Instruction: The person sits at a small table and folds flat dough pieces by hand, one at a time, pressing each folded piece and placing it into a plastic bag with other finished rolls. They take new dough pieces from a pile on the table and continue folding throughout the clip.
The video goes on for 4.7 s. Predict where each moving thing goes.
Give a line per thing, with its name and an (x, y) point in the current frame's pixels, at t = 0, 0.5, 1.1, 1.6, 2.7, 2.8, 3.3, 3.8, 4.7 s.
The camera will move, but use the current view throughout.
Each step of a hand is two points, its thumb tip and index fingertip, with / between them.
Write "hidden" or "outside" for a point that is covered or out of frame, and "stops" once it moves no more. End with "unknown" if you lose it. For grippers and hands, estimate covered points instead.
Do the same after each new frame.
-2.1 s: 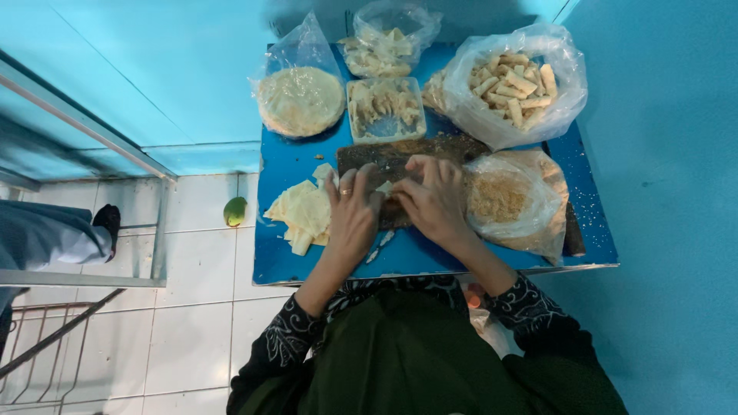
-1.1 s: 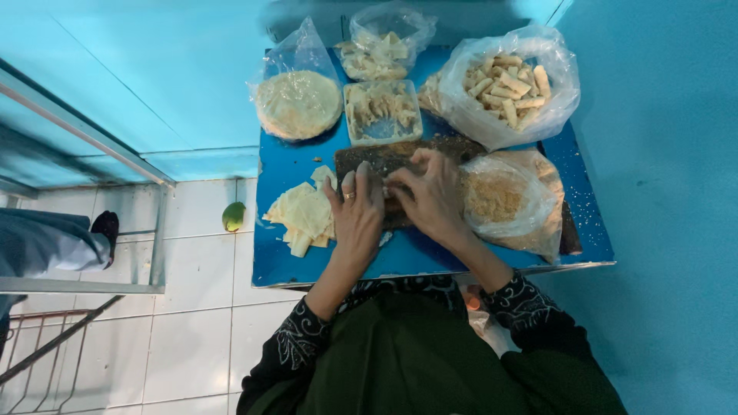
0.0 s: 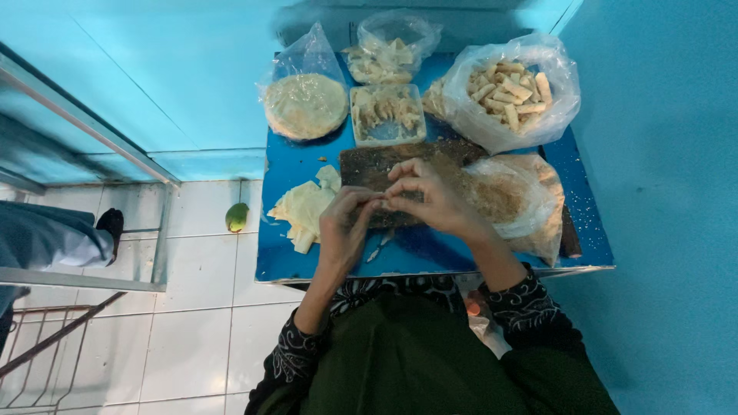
small rolled dough wrapper: (387, 193) (388, 204) (351, 193) (358, 195) (393, 203) (417, 168) (507, 95) stops
fan-shaped dough wrapper: hidden hidden hidden hidden hidden hidden hidden (325, 186) (387, 171)
left hand: (377, 205)/(378, 196) (374, 207)/(374, 201) (342, 203)/(338, 193) (350, 209)/(347, 198) (380, 215)/(380, 198) (371, 214)/(367, 192) (276, 205)/(269, 193) (298, 206)/(290, 188) (320, 205)/(320, 187)
right hand: (390, 207)/(389, 200) (385, 212)/(385, 197) (414, 177)/(385, 170) (378, 197)/(357, 189) (402, 200)/(395, 178) (434, 174)/(431, 154) (330, 216)/(309, 192) (340, 179)/(329, 159) (400, 163)/(403, 143)

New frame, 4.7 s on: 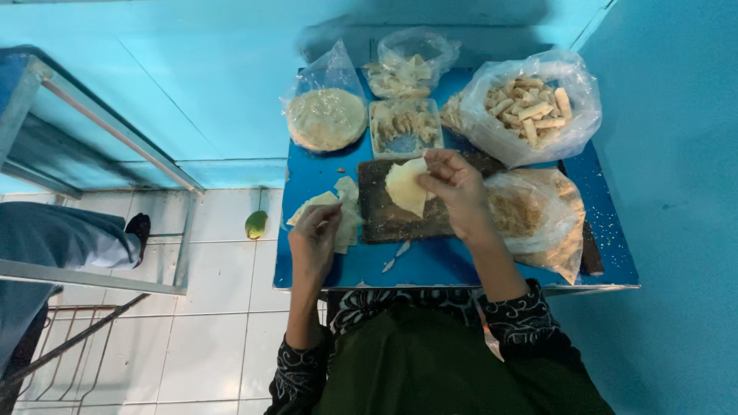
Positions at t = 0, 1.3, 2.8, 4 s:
pale yellow dough wrapper: hidden (347, 216) (349, 217) (376, 214)
fan-shaped dough wrapper: (407, 186) (428, 171) (394, 194) (394, 194)
left hand: (339, 218)/(339, 200) (333, 213)/(339, 212) (333, 216)/(341, 209) (358, 224)/(356, 214)
right hand: (420, 178)/(424, 158) (421, 172)/(425, 160) (398, 201)/(400, 181) (380, 233)/(377, 221)

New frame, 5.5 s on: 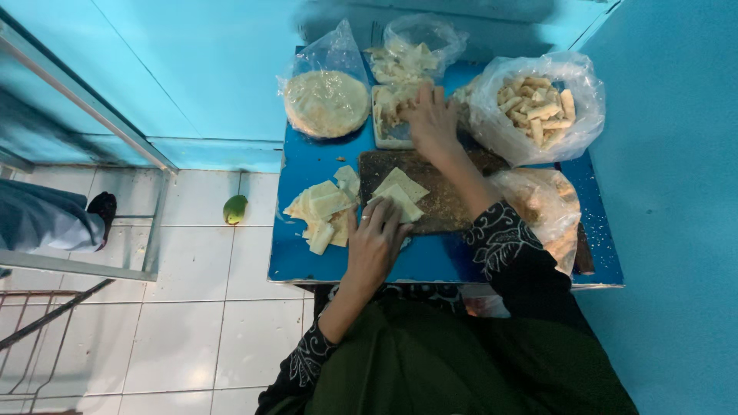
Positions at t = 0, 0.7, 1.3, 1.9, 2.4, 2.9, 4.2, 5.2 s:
pale yellow dough wrapper: (401, 205) (400, 207) (404, 210) (415, 211) (416, 207) (408, 208) stops
left hand: (408, 227)/(398, 206) (409, 229)/(395, 210) (414, 234)/(399, 209) (426, 235)/(409, 217) (402, 218)/(389, 209) (396, 221)/(387, 217) (401, 212)/(397, 201) (398, 209)/(390, 206)
right hand: (414, 117)/(405, 116) (426, 199)/(394, 186) (422, 208)/(395, 195) (533, 214)/(528, 198) (525, 225)/(525, 204) (424, 212)/(427, 197) (429, 214)/(430, 199) (409, 213)/(419, 207)

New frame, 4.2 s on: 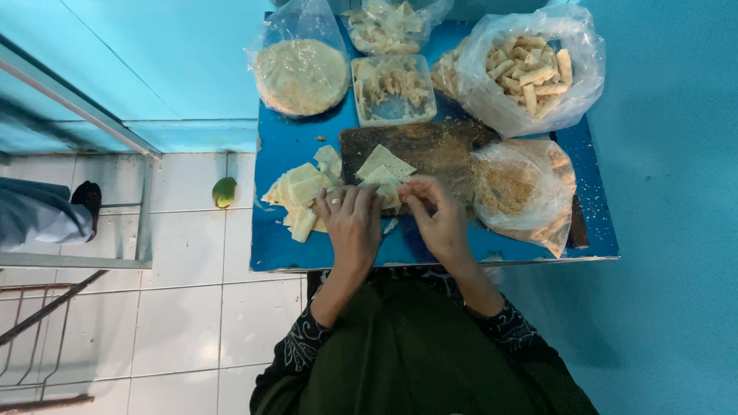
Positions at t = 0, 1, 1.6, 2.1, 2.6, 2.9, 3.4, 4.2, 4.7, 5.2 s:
pale yellow dough wrapper: (384, 190) (382, 189) (382, 188) (380, 182) (378, 179) (379, 174) (382, 181) (386, 195) (412, 203) hidden
thin whitish dough wrapper: hidden (388, 193) (388, 193) (388, 193) (388, 193) (388, 193) (388, 193) (388, 193) (379, 179) (405, 191)
left hand: (377, 197)/(372, 186) (375, 194)/(366, 191) (376, 196)/(369, 188) (374, 186)/(365, 182) (365, 185)/(364, 182) (367, 175)/(360, 168) (379, 191)/(365, 171) (379, 201)/(374, 195) (379, 198)/(375, 193) (408, 205)/(401, 196)
right hand: (408, 197)/(408, 181) (388, 196)/(398, 190) (386, 188)/(395, 186) (384, 187)/(394, 181) (386, 181)/(391, 179) (383, 173)/(388, 164) (392, 182)/(396, 176) (395, 200)/(398, 191) (419, 204)/(419, 196) (556, 91)/(567, 58)

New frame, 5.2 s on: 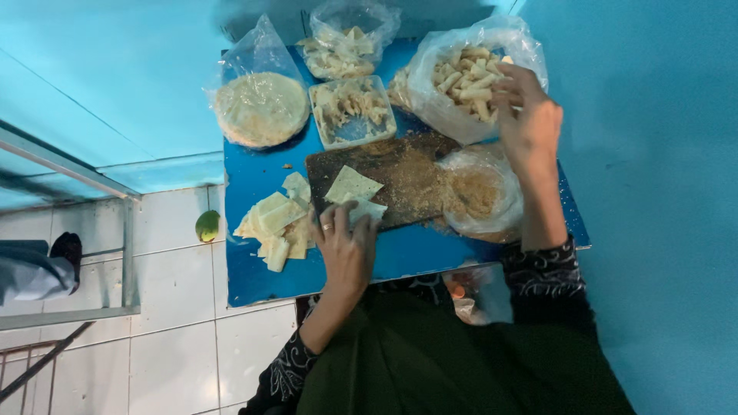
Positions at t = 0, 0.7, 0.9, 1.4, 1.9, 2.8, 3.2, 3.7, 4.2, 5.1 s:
thin whitish dough wrapper: (367, 212) (362, 211) (362, 211) (362, 211) (355, 213) (360, 216) (351, 212) (357, 217) (350, 214) (349, 219)
left hand: (375, 224)/(366, 216) (339, 220)/(328, 213) (345, 223)/(334, 219) (343, 223)/(338, 224) (328, 230)/(321, 223) (345, 222)/(341, 206) (346, 229)/(344, 222) (341, 238)/(339, 226) (351, 233)/(339, 229) (343, 234)/(337, 228)
right hand: (500, 96)/(504, 64) (475, 211)/(474, 187) (476, 213)/(475, 193) (390, 205)/(393, 194) (376, 210)/(380, 195) (379, 214)/(369, 207) (361, 218)/(360, 209) (369, 235)/(357, 218) (362, 224)/(359, 213) (356, 231)/(360, 222)

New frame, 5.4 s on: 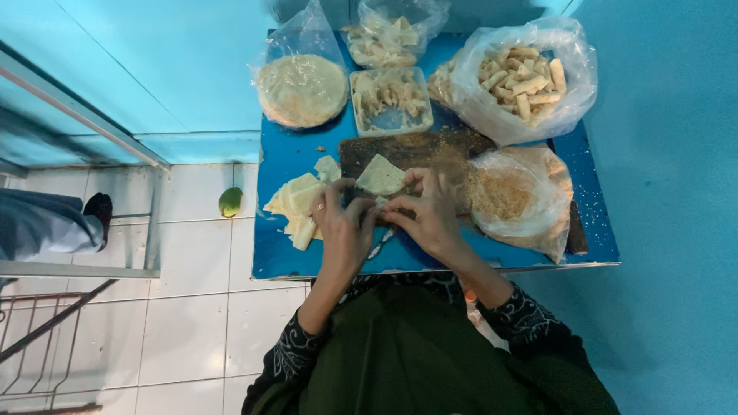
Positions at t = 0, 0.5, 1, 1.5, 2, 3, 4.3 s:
left hand: (376, 215)/(370, 208) (375, 212)/(372, 205) (370, 214)/(373, 204) (357, 205)/(355, 193) (378, 186)/(372, 178) (384, 206)/(384, 196) (370, 198)/(370, 180)
right hand: (386, 218)/(390, 210) (387, 212)/(390, 205) (384, 208)/(391, 204) (382, 216)/(386, 208) (532, 126)/(537, 115) (522, 213)/(519, 191) (392, 188)/(396, 179)

